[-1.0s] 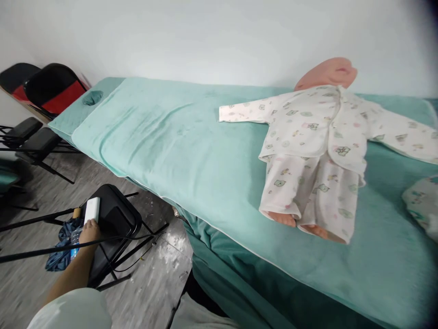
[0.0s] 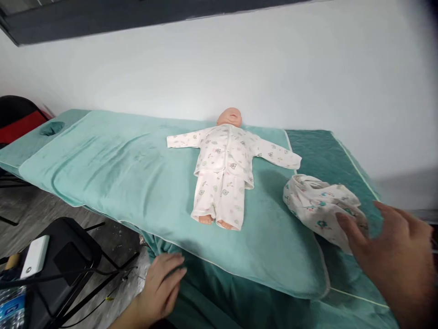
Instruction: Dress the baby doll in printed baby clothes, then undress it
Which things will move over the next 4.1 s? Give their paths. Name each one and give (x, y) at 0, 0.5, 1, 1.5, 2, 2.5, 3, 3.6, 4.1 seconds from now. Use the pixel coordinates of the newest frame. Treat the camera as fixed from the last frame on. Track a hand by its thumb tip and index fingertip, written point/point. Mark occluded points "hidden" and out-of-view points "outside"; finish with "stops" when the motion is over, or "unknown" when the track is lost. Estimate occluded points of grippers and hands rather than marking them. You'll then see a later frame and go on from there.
white printed baby shirt: (226, 153) (226, 153) (226, 163) (226, 161) (228, 158) (227, 156) stops
left hand: (175, 279)/(189, 270) (203, 209)/(211, 196) (227, 124)/(234, 124) (221, 130)/(232, 127) (227, 129)/(234, 126) (226, 137)/(232, 135) (226, 138)/(231, 136) (226, 139)/(229, 138) (229, 150)/(231, 150)
right hand: (332, 210)/(358, 195) (252, 154)/(256, 142) (230, 130)/(236, 132) (228, 129)/(233, 133) (237, 126)/(237, 127) (234, 138)/(233, 135) (233, 137)/(235, 136) (232, 137)/(233, 138) (242, 132)/(242, 132)

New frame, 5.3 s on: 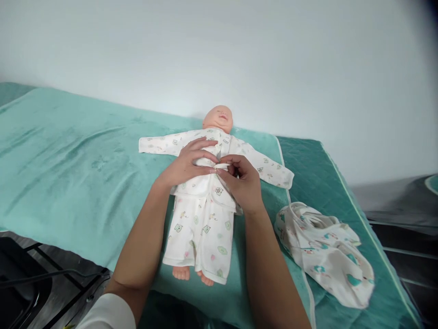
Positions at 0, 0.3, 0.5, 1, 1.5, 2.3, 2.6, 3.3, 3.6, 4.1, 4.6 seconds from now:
white printed baby shirt: (214, 165) (214, 165) (214, 164) (210, 164) (209, 161) (209, 154) (209, 154) (207, 154) (177, 167) stops
left hand: (217, 171)/(218, 165) (216, 172)/(216, 168) (217, 165)/(211, 164) (211, 165)/(207, 166) (207, 156)/(201, 155) (188, 143)/(190, 136) (185, 138)/(187, 131) (172, 138)/(176, 134) (174, 137)/(176, 138) (166, 137)/(170, 135) (161, 143)/(161, 131)
right hand: (217, 169)/(221, 162) (223, 169)/(225, 163) (240, 161)/(240, 159) (244, 164)/(252, 155) (237, 172)/(237, 154) (240, 161)/(237, 148) (240, 147)/(233, 139) (204, 140)/(197, 134) (180, 143)/(177, 143) (187, 141)/(188, 138) (193, 137)/(196, 132)

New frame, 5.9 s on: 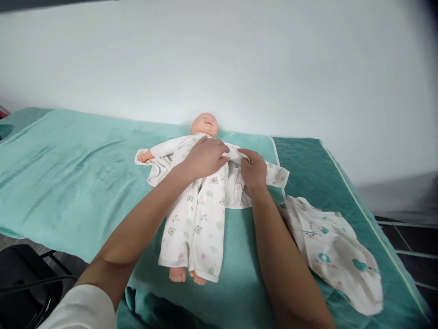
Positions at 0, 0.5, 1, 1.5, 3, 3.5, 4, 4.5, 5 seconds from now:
baby doll with white cloth body: (197, 172) (198, 166) (193, 161) (183, 160) (188, 172) stops
white printed baby pants: (195, 219) (195, 219) (195, 219) (195, 219) (189, 216) (187, 218) (187, 219) (186, 228) (186, 230)
left hand: (228, 157)/(229, 156) (236, 162)/(238, 159) (227, 155)/(234, 150) (216, 149)/(225, 143) (191, 155)/(184, 156) (187, 157)/(179, 160) (182, 160)/(176, 163) (176, 189)/(168, 196) (176, 184)/(169, 188)
right hand: (245, 161)/(238, 151) (246, 159)/(246, 151) (256, 160)/(252, 151) (259, 162)/(260, 149) unknown

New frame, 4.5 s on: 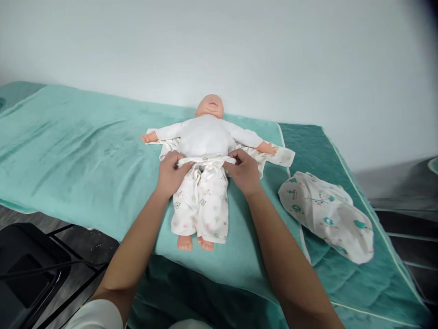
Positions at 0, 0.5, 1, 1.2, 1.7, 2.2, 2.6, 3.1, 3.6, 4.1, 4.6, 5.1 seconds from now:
white printed baby pants: (201, 198) (201, 200) (201, 195) (203, 189) (203, 194) (203, 195) (202, 193) (203, 191) (204, 195) (202, 198) (204, 230) (207, 304)
left hand: (191, 163)/(183, 169) (190, 158)/(183, 162) (190, 151)/(185, 150) (195, 143)/(190, 145) (192, 160)/(188, 165) (195, 164)/(186, 164) (192, 159)/(185, 160) (192, 161)/(188, 166) (197, 182)/(188, 178) (192, 189)/(188, 186) (192, 245)/(176, 238) unknown
right hand: (224, 163)/(228, 163) (221, 171)/(228, 165) (215, 170)/(225, 174) (219, 163)/(223, 168) (222, 166)/(224, 169) (226, 169)/(234, 178) (211, 184)/(216, 174) (215, 174)/(219, 169) (220, 184)/(223, 179) (202, 233)/(214, 196) (210, 251)/(219, 231) unknown

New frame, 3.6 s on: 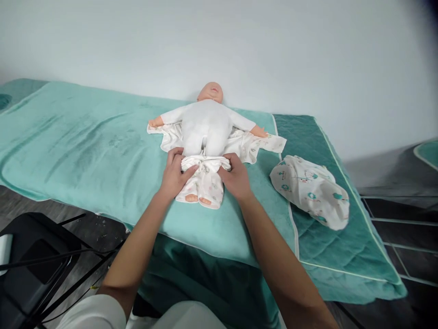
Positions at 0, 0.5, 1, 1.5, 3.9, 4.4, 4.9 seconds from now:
baby doll with white cloth body: (206, 126) (206, 126) (206, 126) (206, 126) (203, 131) (135, 109) (128, 112)
white printed baby pants: (203, 180) (202, 180) (204, 200) (206, 202) (170, 183) stops
left hand: (195, 166)/(187, 163) (191, 173)/(187, 170) (191, 211)/(178, 210) (127, 209)/(130, 152) (193, 125)/(197, 130) (122, 112)/(129, 120) (111, 117)/(115, 126)
right hand: (216, 167)/(219, 163) (200, 208)/(211, 177) (207, 217)/(215, 202) unknown

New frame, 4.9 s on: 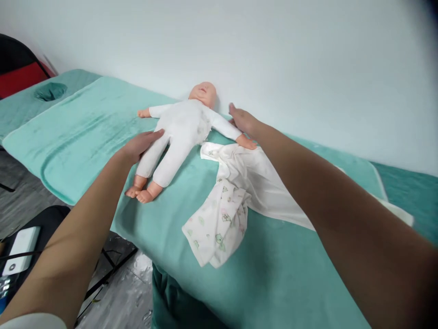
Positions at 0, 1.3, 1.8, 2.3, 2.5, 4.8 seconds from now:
white printed baby shirt: (268, 186) outside outside (189, 258) (77, 237) outside
white printed baby pants: (218, 222) outside outside (186, 236) (88, 221) outside
left hand: (166, 131)/(164, 138) (437, 269)/outside outside/(336, 216) (192, 257)/(170, 217) (95, 236)/(69, 224) outside
right hand: (231, 106)/(226, 120) (422, 303)/(370, 245) outside/(350, 229) (317, 289)/(295, 250) (332, 284)/(317, 254) unknown

